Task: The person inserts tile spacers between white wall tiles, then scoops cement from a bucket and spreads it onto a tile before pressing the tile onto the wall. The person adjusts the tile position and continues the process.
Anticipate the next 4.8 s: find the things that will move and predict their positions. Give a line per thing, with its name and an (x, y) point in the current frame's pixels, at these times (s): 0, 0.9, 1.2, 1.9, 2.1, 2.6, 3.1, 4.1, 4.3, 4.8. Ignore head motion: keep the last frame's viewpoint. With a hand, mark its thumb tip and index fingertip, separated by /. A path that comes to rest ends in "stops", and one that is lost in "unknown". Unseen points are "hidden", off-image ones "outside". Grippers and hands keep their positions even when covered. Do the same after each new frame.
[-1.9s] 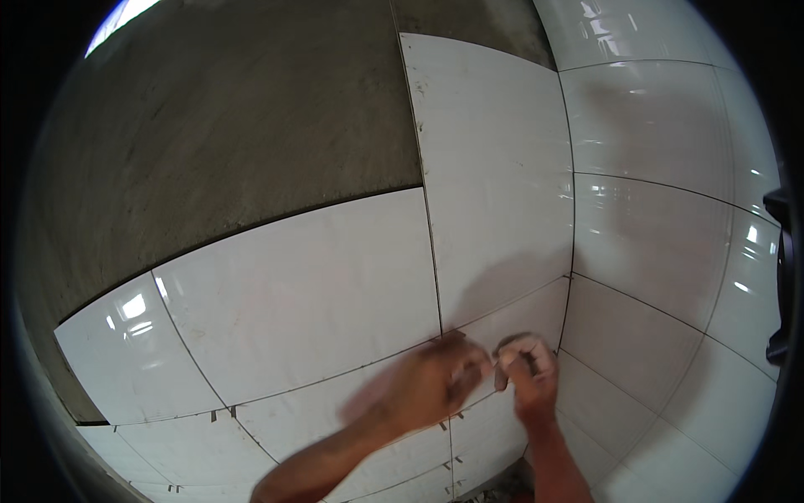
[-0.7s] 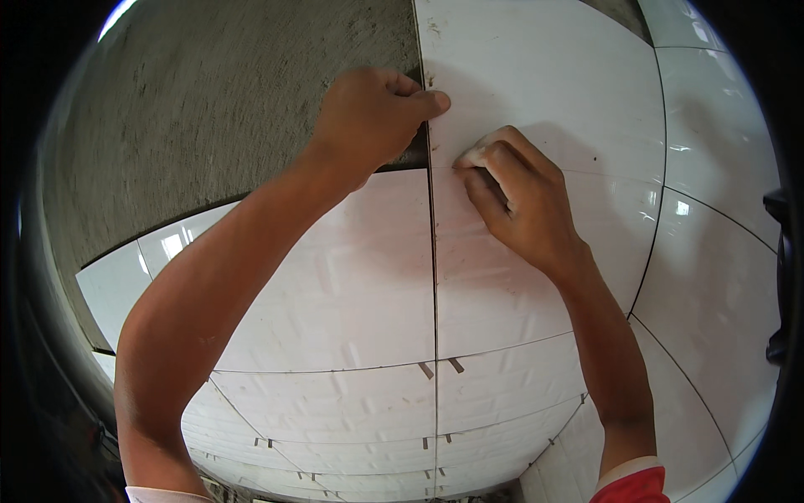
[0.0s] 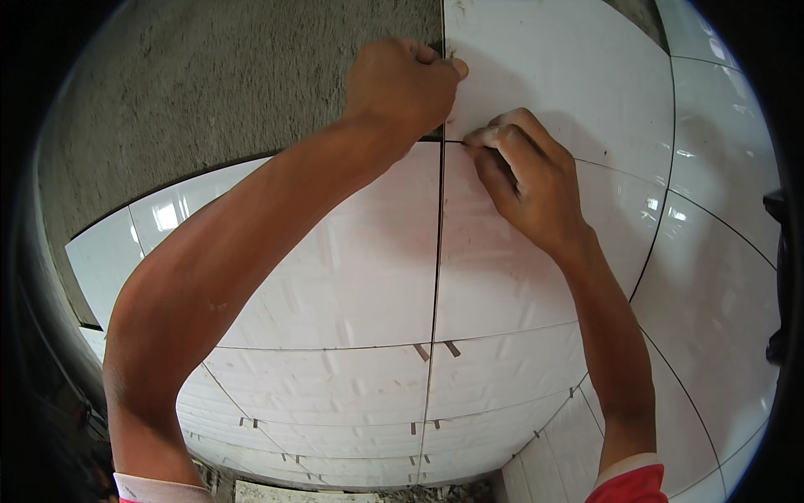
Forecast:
small brown tile spacer: hidden hidden hidden hidden hidden (342, 423) (336, 456) (306, 475) (312, 477) (394, 457)
left hand: (459, 71)/(441, 81) (460, 65)/(441, 87) (463, 64)/(445, 85) (466, 58)/(449, 82) (438, 110)/(386, 103) (325, 428)/(345, 405) (328, 458)/(345, 452) (309, 478)/(308, 460) (316, 484)/(317, 466) (394, 460)/(404, 430)
right hand: (477, 151)/(482, 146) (475, 148)/(478, 140) (480, 146)/(477, 137) (475, 146)/(472, 125) (486, 226)/(492, 189) (349, 432)/(356, 428) (349, 471)/(339, 463) (316, 480)/(319, 470) (318, 486)/(323, 482) (397, 464)/(405, 462)

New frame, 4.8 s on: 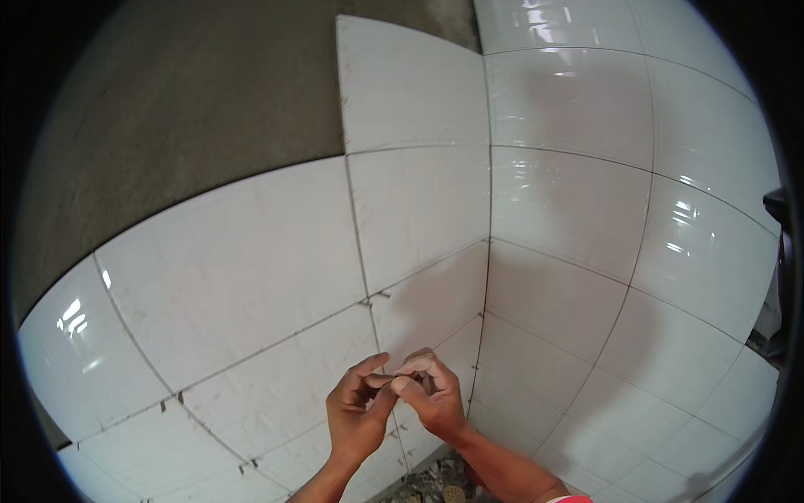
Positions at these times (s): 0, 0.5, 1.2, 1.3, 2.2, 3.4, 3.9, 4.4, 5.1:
small brown tile spacer: (393, 377) (502, 187) (489, 142) stops
left hand: (393, 386)/(386, 360) (470, 103)/(482, 96) (463, 38)/(444, 30) (466, 38)/(447, 30) (473, 36)/(461, 32) (469, 30)/(458, 26) (480, 30)/(461, 21) (394, 45)/outside (324, 157)/(318, 156)
right hand: (399, 380)/(403, 375) (506, 187)/(508, 183) (498, 146)/(496, 142) (496, 150)/(493, 145) (492, 151)/(490, 147) (492, 152)/(488, 145) (512, 142)/(506, 132) (520, 135)/(514, 130) (506, 147)/(503, 143)

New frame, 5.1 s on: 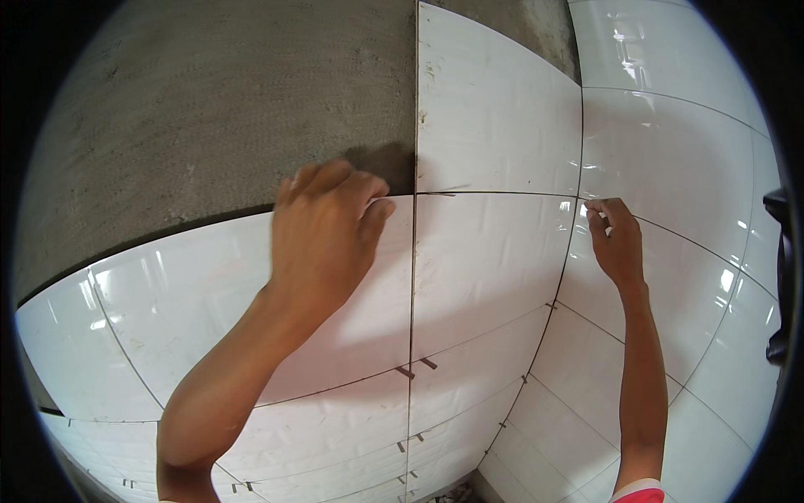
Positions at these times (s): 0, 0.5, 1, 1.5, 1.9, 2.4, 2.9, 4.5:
left hand: (378, 205)/(370, 202) (413, 186)/(401, 191) (389, 178)/(391, 175) (391, 237)/(409, 217) outside outside outside (95, 430)/(69, 416)
right hand: (594, 214)/(591, 207) (561, 285)/(556, 276) (584, 389)/(581, 384) outside outside outside outside outside

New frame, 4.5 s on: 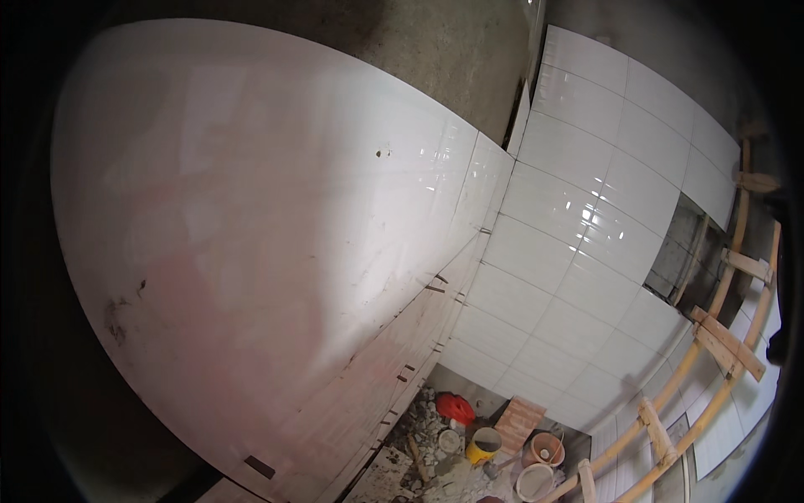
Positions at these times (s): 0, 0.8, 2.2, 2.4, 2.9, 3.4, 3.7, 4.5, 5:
right hand: outside outside outside outside outside outside outside outside (534, 497)/(528, 501)

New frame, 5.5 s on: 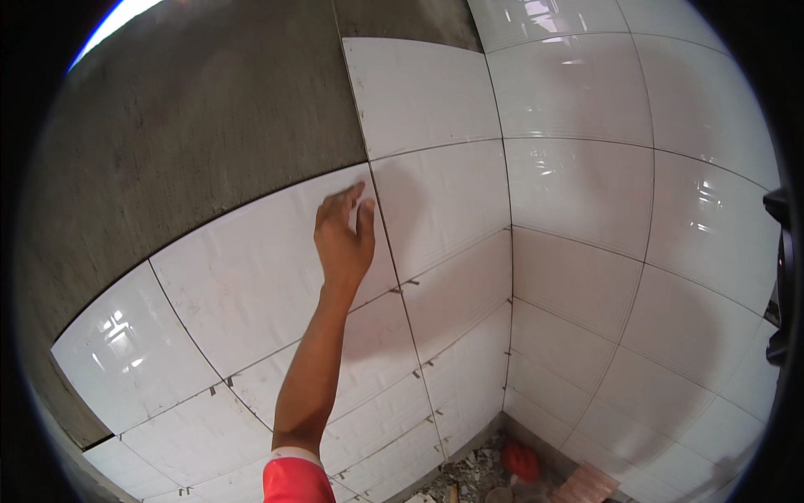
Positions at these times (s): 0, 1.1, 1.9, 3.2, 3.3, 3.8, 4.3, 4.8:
left hand: (367, 204)/(362, 189) (351, 138)/(342, 143) (355, 142)/(346, 152) (349, 143)/(340, 151) (349, 142)/(339, 149) (350, 150)/(340, 156) (356, 158)/(347, 163) (353, 157)/(344, 158)
right hand: outside (525, 445)/(526, 445) (520, 440)/(521, 439) (510, 433)/(509, 431) (510, 433)/(509, 431) (514, 439)/(512, 437) (520, 445)/(518, 444) (547, 463)/(544, 463)

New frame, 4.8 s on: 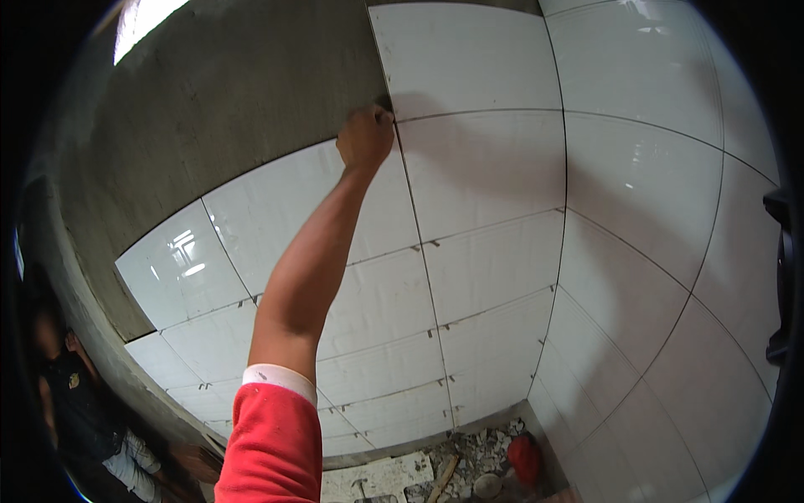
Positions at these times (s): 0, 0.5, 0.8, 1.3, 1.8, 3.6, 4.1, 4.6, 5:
left hand: (388, 116)/(383, 117) (394, 116)/(385, 116) (390, 120)/(390, 120) (391, 118)/(384, 123) (387, 68)/(368, 31) unknown
right hand: (531, 470)/(530, 469) (527, 476)/(526, 474) (523, 470)/(522, 468) (513, 452)/(512, 450) (511, 447)/(510, 444) outside outside outside outside

